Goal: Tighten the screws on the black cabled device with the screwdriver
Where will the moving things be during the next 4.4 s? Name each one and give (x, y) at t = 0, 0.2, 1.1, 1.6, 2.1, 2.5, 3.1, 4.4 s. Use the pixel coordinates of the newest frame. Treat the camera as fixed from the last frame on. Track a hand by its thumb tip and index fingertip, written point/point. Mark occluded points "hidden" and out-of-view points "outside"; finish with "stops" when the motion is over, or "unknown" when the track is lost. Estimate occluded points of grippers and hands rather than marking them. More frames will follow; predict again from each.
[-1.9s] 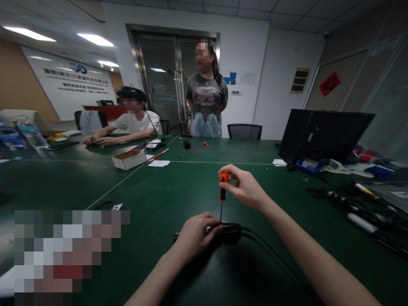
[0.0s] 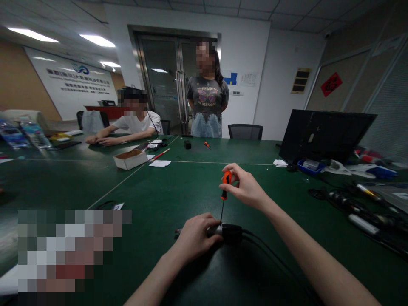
orange and black screwdriver: (225, 190) (226, 190) (231, 184) (238, 177) (240, 233) (321, 258) hidden hidden
black and silver cabled device: (214, 231) (214, 231) (213, 230) (214, 231) (223, 242) (289, 246) (343, 222) (347, 222)
left hand: (218, 238)/(221, 231) (219, 239)/(221, 231) (219, 239)/(221, 231) (218, 238)/(221, 231) (227, 256)/(230, 239) (225, 233)/(227, 226) (218, 230)/(220, 228) (214, 227)/(218, 229)
right hand: (221, 186)/(222, 174) (222, 184)/(224, 174) (230, 175)/(233, 170) (240, 170)/(239, 165) (232, 252)/(236, 239) (305, 260)/(306, 258) (346, 225)/(352, 232) (220, 220)/(220, 221)

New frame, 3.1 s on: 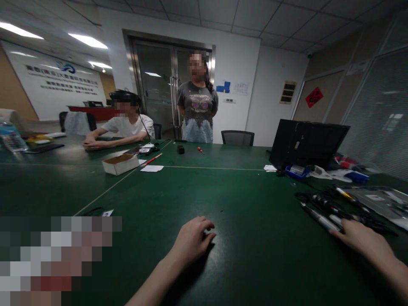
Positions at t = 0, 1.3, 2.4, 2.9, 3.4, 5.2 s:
orange and black screwdriver: hidden hidden (346, 223) (355, 228) hidden hidden
right hand: (328, 225)/(332, 231) (214, 224)/(214, 225) (332, 222)/(329, 223) (343, 226)/(340, 227) unknown

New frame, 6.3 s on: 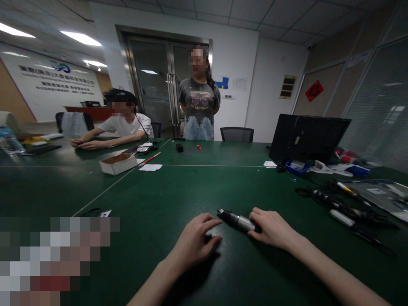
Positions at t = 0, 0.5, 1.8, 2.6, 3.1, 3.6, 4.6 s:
orange and black screwdriver: hidden hidden (234, 200) (215, 196) (213, 199) (211, 201) (212, 202)
black and silver cabled device: (243, 224) (212, 233) (203, 235) stops
left hand: (218, 237)/(222, 224) (210, 242)/(211, 234) (208, 238)/(212, 235) stops
right hand: (251, 233)/(251, 226) (214, 248)/(215, 230) (230, 210)/(222, 201) (209, 197)/(211, 190) (208, 202)/(208, 194) (202, 208)/(205, 196) (211, 205)/(204, 196)

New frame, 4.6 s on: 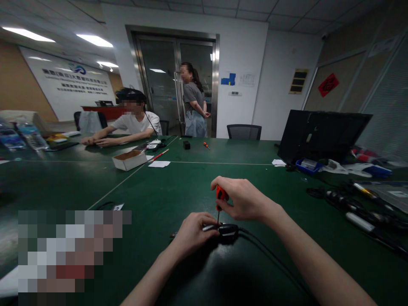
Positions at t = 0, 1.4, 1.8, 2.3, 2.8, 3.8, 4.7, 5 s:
right hand: (219, 203)/(212, 193) (214, 205)/(219, 195) (223, 202)/(217, 196) (222, 205)/(217, 198) (213, 207)/(220, 199) stops

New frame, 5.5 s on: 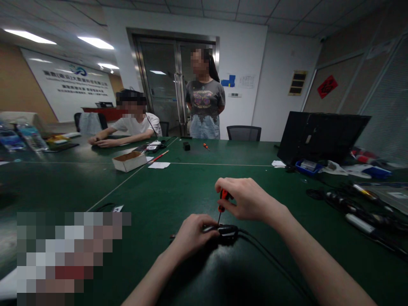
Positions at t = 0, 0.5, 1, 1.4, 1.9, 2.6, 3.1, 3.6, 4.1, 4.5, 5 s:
right hand: (220, 203)/(219, 196) (223, 203)/(218, 197) (221, 205)/(217, 198) (213, 206)/(219, 198) (211, 204)/(219, 195) (219, 204)/(218, 194) (219, 203)/(218, 193) (217, 205)/(216, 195) (215, 204)/(219, 196) (210, 204)/(218, 195) (210, 205)/(218, 195)

